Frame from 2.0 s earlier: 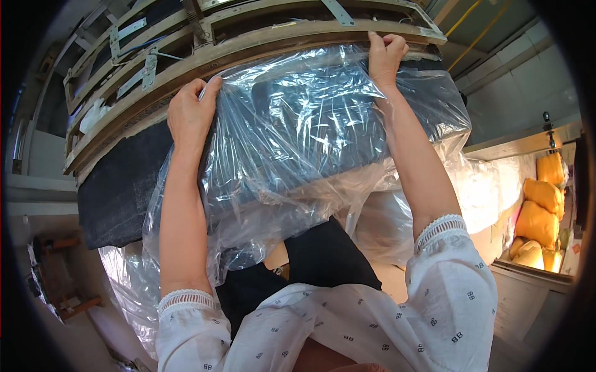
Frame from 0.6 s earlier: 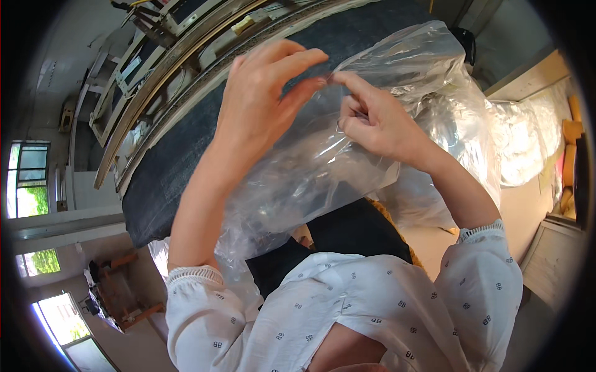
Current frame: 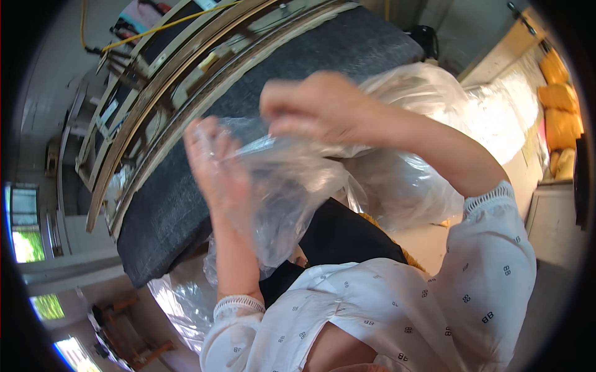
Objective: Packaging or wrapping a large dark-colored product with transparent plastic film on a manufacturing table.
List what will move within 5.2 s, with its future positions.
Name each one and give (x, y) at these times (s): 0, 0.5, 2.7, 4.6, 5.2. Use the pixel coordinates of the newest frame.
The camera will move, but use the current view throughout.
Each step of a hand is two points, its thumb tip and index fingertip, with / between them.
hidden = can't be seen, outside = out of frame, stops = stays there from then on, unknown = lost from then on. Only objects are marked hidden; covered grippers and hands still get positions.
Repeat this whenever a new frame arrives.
large clear plastic sheet: (293, 181) (288, 209) (261, 165) (273, 191) (277, 176)
left hand: (202, 131)/(199, 124) (103, 266)/(105, 266) (120, 271)/(120, 273) (121, 234)/(119, 236) (123, 262)/(121, 262)
right hand: (281, 126)/(291, 119) (410, 106)/(409, 101) (366, 15)/(366, 23) (474, 6)/outside (396, 14)/(410, 9)

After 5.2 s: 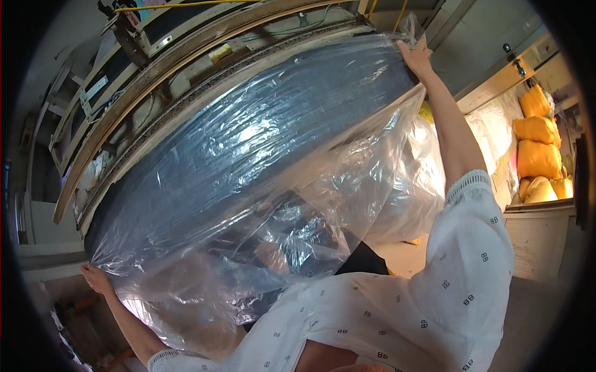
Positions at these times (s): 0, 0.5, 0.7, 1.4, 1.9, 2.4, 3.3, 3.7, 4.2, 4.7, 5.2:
large clear plastic sheet: (270, 186) (262, 190) (267, 193) (264, 196) (259, 192) (253, 198) (223, 225) (216, 212) (203, 211) (217, 196) (260, 180)
left hand: (87, 268)/(84, 268) (87, 273)/(85, 275) (85, 272)/(84, 273) (85, 273)/(83, 274) (85, 271)/(83, 271) (79, 296)/(78, 294) (77, 249)/(78, 248) (80, 219)/(81, 219) (74, 241)/(75, 238) (70, 251)/(69, 248) (179, 131)/(175, 126)
right hand: (396, 44)/(408, 41) (352, 84)/(349, 74) (355, 64)/(357, 56) (357, 80)/(356, 75) (361, 60)/(365, 65) (320, 61)/(320, 59) (351, 18)/(352, 13) (347, 20)/(349, 21) (355, 14)/(357, 20) (353, 22)/(359, 25) (350, 84)/(351, 63)

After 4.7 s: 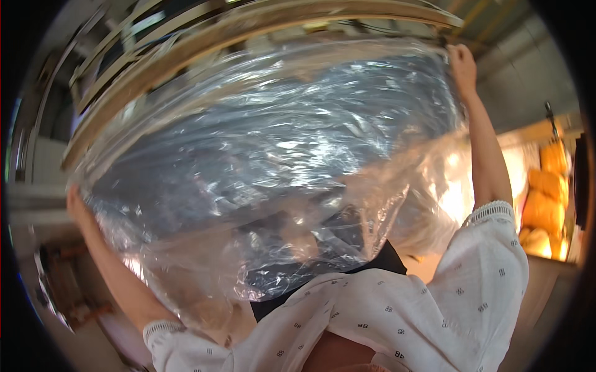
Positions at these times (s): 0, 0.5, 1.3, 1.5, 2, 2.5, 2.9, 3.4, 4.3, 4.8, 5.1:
large clear plastic sheet: (279, 172) (333, 169) (312, 186) (311, 188) (325, 195) (322, 174) (313, 181) (328, 201) (293, 177) (296, 175) (290, 175)
left hand: (75, 187)/(74, 182) (262, 89)/(254, 81) (182, 161)/(179, 162) (165, 150)/(162, 149) (174, 144)/(170, 143) (173, 148)/(170, 149) (139, 207)/(138, 210) (223, 288)/(218, 285) (136, 159)/(139, 162) (135, 161)/(139, 163) (128, 188)/(129, 183)
right hand: (448, 48)/(451, 51) (435, 105)/(439, 86) (389, 104)/(392, 75) (450, 101)/(439, 88) (447, 170)/(418, 164) (436, 96)/(434, 97) (386, 72)/(391, 71) (373, 72)/(378, 68) (397, 50)/(400, 47) (402, 84)/(403, 88) (366, 53)/(372, 53)

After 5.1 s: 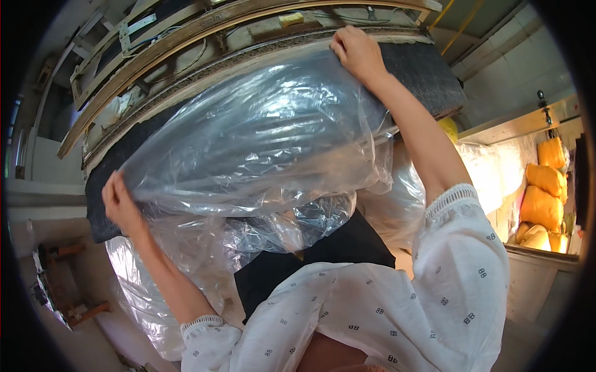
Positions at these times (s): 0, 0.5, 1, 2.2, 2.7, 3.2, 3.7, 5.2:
large clear plastic sheet: (265, 158) (284, 188) (246, 160) (257, 145) (259, 159) (254, 176) (260, 179) (246, 241)
left hand: (117, 177)/(118, 173) (184, 281)/(181, 277) (98, 158)/(101, 155) (131, 120)/(127, 125) (250, 290)/(262, 290) (355, 279)/(356, 278) (387, 273)/(383, 273) (228, 247)/(237, 217)
right hand: (337, 41)/(344, 40) (322, 61)/(327, 49) (341, 9)/(343, 10) (349, 30)/(363, 40) (355, 60)/(355, 59) (351, 61)/(348, 57) (354, 58)/(350, 56) (331, 192)/(325, 184)

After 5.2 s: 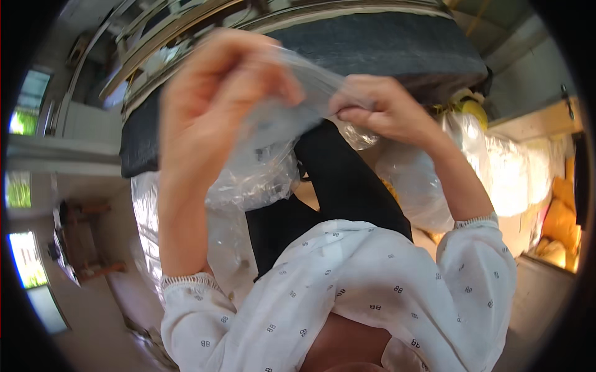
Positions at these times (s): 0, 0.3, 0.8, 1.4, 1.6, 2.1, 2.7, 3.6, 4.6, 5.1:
large clear plastic sheet: (270, 135) (278, 116) (304, 87) (324, 78) (329, 86) (318, 89) (320, 78) (395, 53) (259, 104) (259, 97)
clear plastic sheet: hidden hidden hidden hidden hidden (431, 168) (458, 180) (418, 156) (271, 186) (271, 186)
left hand: (257, 77)/(268, 61) (49, 103)/(55, 96) (103, 179)/(100, 183) (157, 98)/(156, 95) (199, 74)/(191, 68) (187, 69)/(178, 69) (182, 68)/(174, 68) (386, 102)/(403, 93) (177, 142)/(170, 132) (220, 90)/(217, 91)
right hand: (351, 116)/(345, 108) (460, 131)/(456, 118) (459, 4)/(468, 7) (442, 37)/(450, 28) (462, 35)/(460, 37) (434, 139)/(438, 148) (495, 182)/(493, 179) (474, 165)/(469, 152) (248, 110)/(236, 80) (250, 106)/(242, 63)

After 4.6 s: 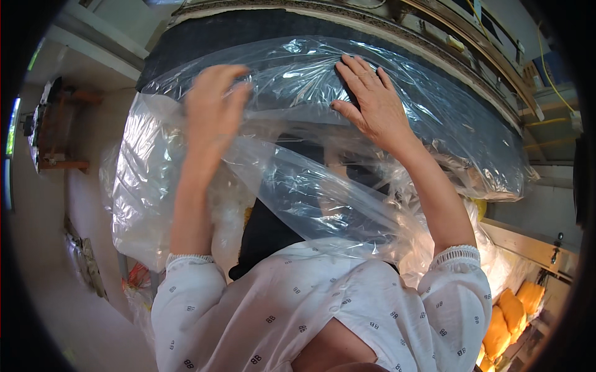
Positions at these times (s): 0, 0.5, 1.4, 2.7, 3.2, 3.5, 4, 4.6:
large clear plastic sheet: (335, 98) (340, 91) (315, 87) (363, 97) (371, 87) (345, 83) (376, 86) (367, 99)
clear plastic sheet: (317, 195) (317, 195) (299, 179) (316, 154) (298, 133) (264, 128) (314, 149) (447, 182)
left hand: (238, 89)/(234, 73) (320, 64)/(313, 61) (165, 118)/(166, 116) (174, 37)/(170, 35) (176, 26)/(177, 27) (178, 24)/(179, 26) (185, 21)/(181, 23) (137, 54)/(134, 54)
right hand: (336, 104)/(342, 66) (341, 102)/(361, 55) (415, 84)/(423, 60) (511, 129)/(520, 130) (264, 40)/(263, 31) (202, 53)/(205, 60) (418, 221)/(421, 233) (552, 210)/(557, 202)

